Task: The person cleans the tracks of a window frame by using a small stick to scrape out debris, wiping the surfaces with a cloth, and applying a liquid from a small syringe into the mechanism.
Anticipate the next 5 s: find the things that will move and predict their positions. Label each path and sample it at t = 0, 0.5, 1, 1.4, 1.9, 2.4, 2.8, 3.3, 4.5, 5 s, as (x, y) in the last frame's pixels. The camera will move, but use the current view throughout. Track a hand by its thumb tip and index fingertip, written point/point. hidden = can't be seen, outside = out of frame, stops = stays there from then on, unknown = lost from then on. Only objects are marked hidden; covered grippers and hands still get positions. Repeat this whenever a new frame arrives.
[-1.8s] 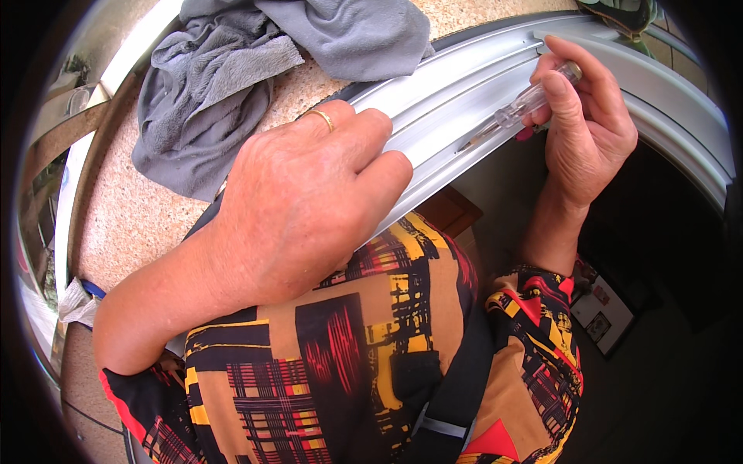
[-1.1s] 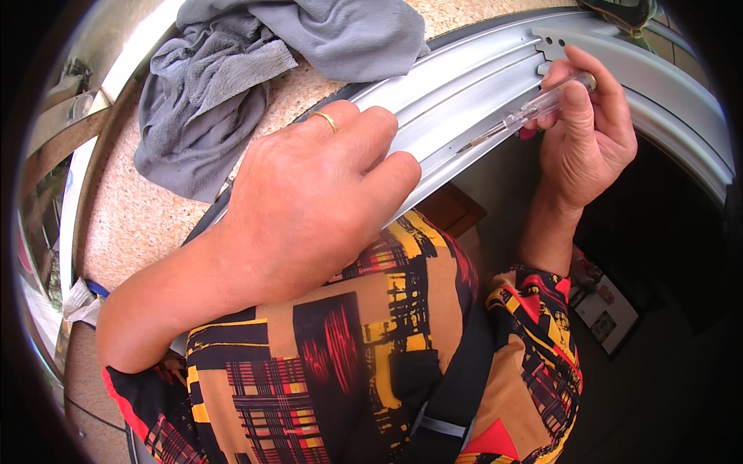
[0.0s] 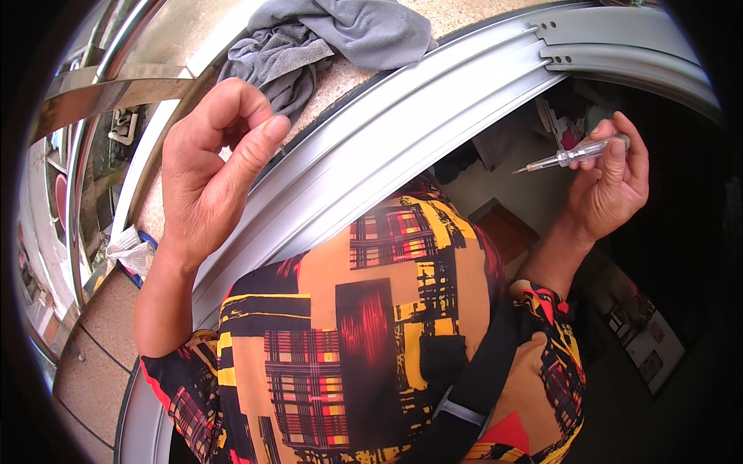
clear-handled tester screwdriver: (571, 155) (559, 140) (559, 143) (534, 118) (493, 94) (495, 83) (444, 81) (473, 64) (475, 97) (471, 100)
left hand: (285, 120)/(259, 140) (330, 130)/(396, 97) (214, 84)/(193, 102) (252, 183)/(285, 150) (314, 152)/(356, 117) (227, 153)/(197, 139) (299, 195)/(278, 152) (361, 164)/(330, 107) (301, 164)/(327, 126) (216, 171)/(201, 176)
right hand: (615, 138)/(618, 111) (607, 122)/(611, 92) (609, 127)/(610, 99) (584, 105)/(589, 78) (539, 89)/(549, 61) (546, 77)/(556, 53) (493, 80)/(499, 54) (514, 70)/(531, 51) (516, 106)/(537, 86) (509, 106)/(526, 87)

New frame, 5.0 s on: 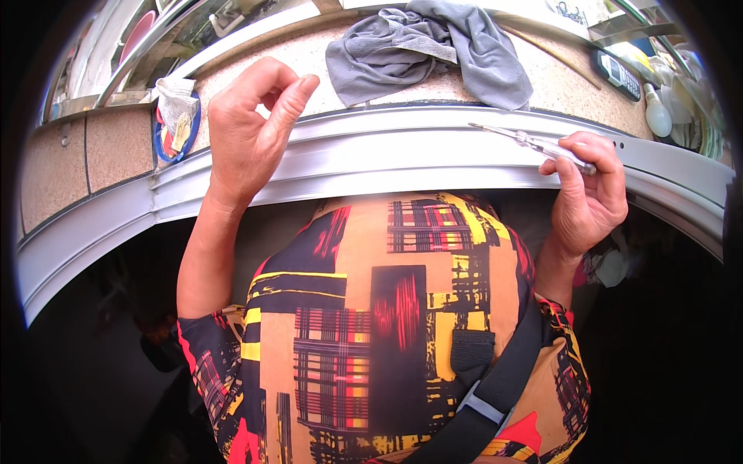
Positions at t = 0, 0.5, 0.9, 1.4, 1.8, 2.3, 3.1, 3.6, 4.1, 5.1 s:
clear-handled tester screwdriver: (533, 143) (530, 144) (529, 144) (564, 131) (571, 137) (563, 129) (545, 114) (560, 112) (564, 114) (554, 110)
left hand: (319, 95)/(303, 90) (421, 145)/(410, 139) (387, 97)/(375, 103) (369, 102)/(420, 75) (459, 157)/(499, 143) (354, 75)/(355, 61) (283, 177)/(293, 153) (264, 109)/(262, 86) (298, 165)/(306, 149) (269, 97)/(292, 75)
right hand: (557, 156)/(573, 141) (554, 158)/(571, 143) (553, 160)/(571, 144) (587, 154)/(608, 146) (587, 156)/(612, 150) (578, 150)/(602, 143) (569, 126)/(579, 114) (575, 123)/(586, 117) (577, 126)/(588, 119) (569, 122)/(581, 115)

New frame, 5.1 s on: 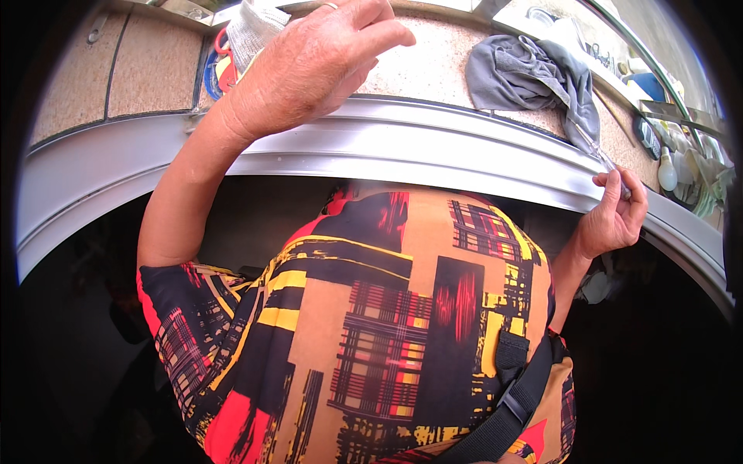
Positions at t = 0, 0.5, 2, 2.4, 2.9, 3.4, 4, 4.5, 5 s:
clear-handled tester screwdriver: (602, 158) hidden (417, 139) (360, 141) (359, 147) (372, 136) (481, 92) (475, 115) (452, 118)
left hand: (368, 54)/(406, 42) (339, 143)/(389, 129) (276, 143)/(276, 129) (284, 172)/(292, 149) (286, 176)/(293, 152) (285, 166)/(296, 136) (353, 114)/(325, 69) (334, 193)/(329, 176) (272, 157)/(264, 146)

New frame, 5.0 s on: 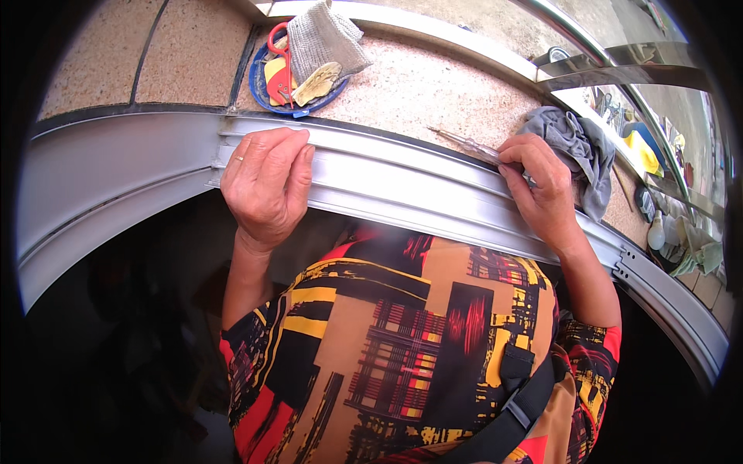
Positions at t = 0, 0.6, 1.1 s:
clear-handled tester screwdriver: (478, 148) (466, 143) (410, 198)
left hand: (306, 145)/(303, 132) (298, 146)/(301, 135) (398, 198)/(390, 152)
right hand: (507, 167)/(511, 162) (500, 162)/(501, 155) (440, 205)/(441, 199)

